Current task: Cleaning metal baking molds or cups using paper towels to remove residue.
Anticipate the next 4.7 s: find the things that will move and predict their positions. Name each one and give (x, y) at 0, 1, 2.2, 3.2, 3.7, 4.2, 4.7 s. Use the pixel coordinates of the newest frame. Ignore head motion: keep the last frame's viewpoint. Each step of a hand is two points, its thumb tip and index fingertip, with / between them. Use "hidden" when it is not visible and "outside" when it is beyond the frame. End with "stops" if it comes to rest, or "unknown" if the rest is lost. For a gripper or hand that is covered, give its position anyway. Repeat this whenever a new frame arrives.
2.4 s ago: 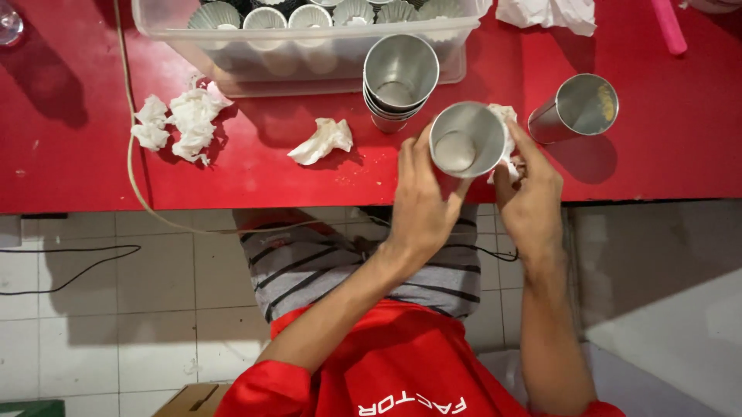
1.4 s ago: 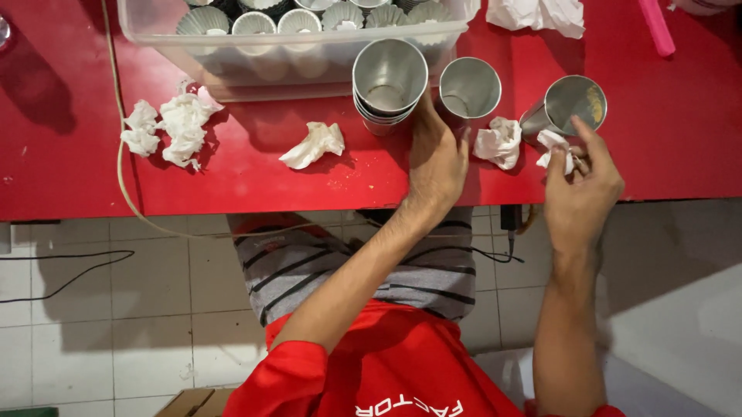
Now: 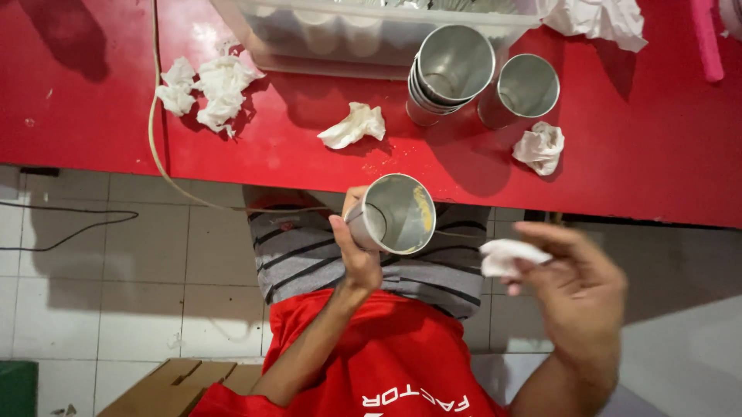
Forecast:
metal cup with yellow residue: (392, 215) (407, 194) (407, 224) (406, 231) (392, 198) (400, 192) (412, 193)
small white paper towel wad: (509, 257) (424, 229) (454, 203) (459, 202) (453, 227) (404, 241) (455, 221)
left hand: (335, 219)/(377, 201) (392, 214)/(405, 197) (386, 233)/(411, 218) (369, 239)/(430, 239) (371, 209)/(410, 181) (385, 203)/(425, 191) (386, 189)/(445, 180)
right hand: (515, 268)/(524, 226) (426, 239)/(428, 242) (454, 208)/(455, 211) (462, 207)/(464, 213) (458, 236)/(457, 231) (414, 241)/(416, 245) (455, 223)/(459, 221)

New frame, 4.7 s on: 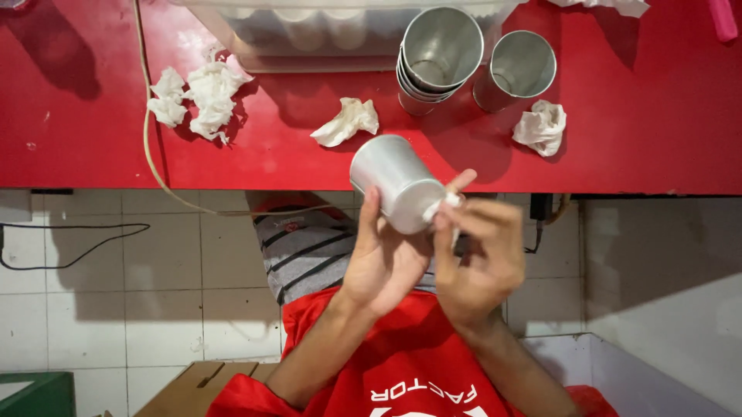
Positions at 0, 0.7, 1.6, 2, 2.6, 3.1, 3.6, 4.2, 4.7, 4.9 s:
metal cup with yellow residue: (397, 183) (400, 195) (414, 196) (409, 196) (408, 176) (408, 189) (406, 191) (409, 212) (382, 237) (380, 238)
small white paper towel wad: (443, 208) (437, 213) (449, 172) (415, 186) (474, 181) (462, 182) (450, 183) (449, 228) (444, 238) (429, 239)
left hand: (370, 181)/(431, 166) (386, 208)/(402, 176) (437, 224)/(404, 187) (430, 226)/(391, 181) (412, 215)/(374, 165) (414, 226)/(382, 174) (394, 217)/(381, 185) (366, 221)/(389, 175) (336, 216)/(374, 193) (334, 217)/(369, 198)
right hand: (443, 210)/(446, 208) (429, 224)/(433, 221) (444, 183)/(445, 177) (417, 201)/(417, 208) (456, 181)/(458, 177) (432, 196)/(423, 200) (444, 183)/(435, 175) (442, 227)/(441, 226) (447, 254)/(468, 237) (437, 254)/(453, 237)

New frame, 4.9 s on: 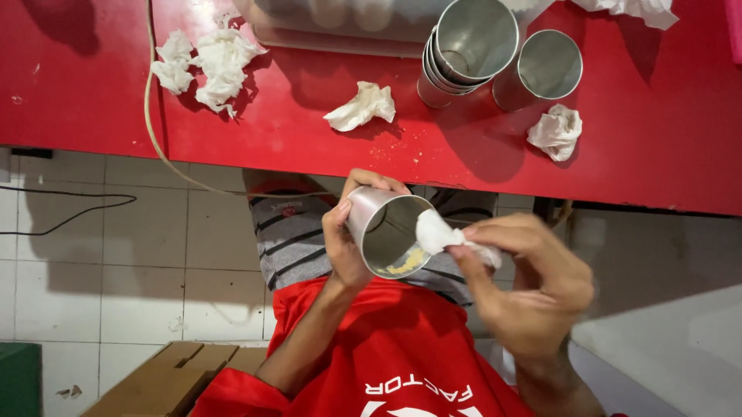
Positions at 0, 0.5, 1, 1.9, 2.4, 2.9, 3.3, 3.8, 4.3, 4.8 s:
metal cup with yellow residue: (392, 232) (381, 230) (384, 234) (390, 224) (394, 237) (390, 251) (401, 244) (414, 236) (398, 240) (380, 255)
small white paper towel wad: (446, 236) (425, 260) (408, 278) (414, 267) (395, 277) (401, 294) (420, 272) (440, 247) (426, 255) (411, 263)
left hand: (347, 207)/(383, 190) (336, 211)/(364, 194) (333, 217)/(364, 201) (356, 237)/(372, 196) (350, 223)/(388, 207) (339, 222)/(386, 214) (354, 213)/(400, 207) (270, 284)/(247, 277) (276, 281)/(279, 295) (347, 277)/(358, 226)
right hand: (453, 253)/(474, 236) (394, 288)/(390, 275) (401, 290)/(392, 271) (406, 265)/(410, 271) (408, 277)/(406, 278) (411, 288)/(405, 289) (414, 288)/(401, 277) (430, 279)/(417, 275) (414, 285)/(402, 272) (389, 302)/(382, 291)

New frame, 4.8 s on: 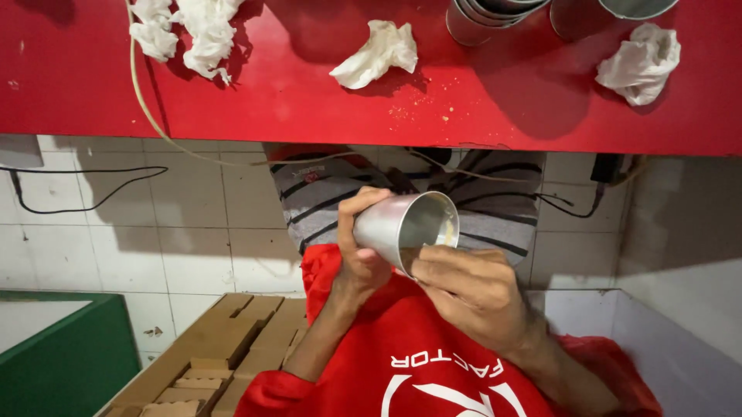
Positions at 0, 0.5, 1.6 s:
left hand: (371, 258)/(384, 197) (365, 200)/(403, 226) (371, 265)/(386, 198)
right hand: (420, 282)/(411, 272) (431, 270)/(424, 267) (427, 283)/(429, 284)

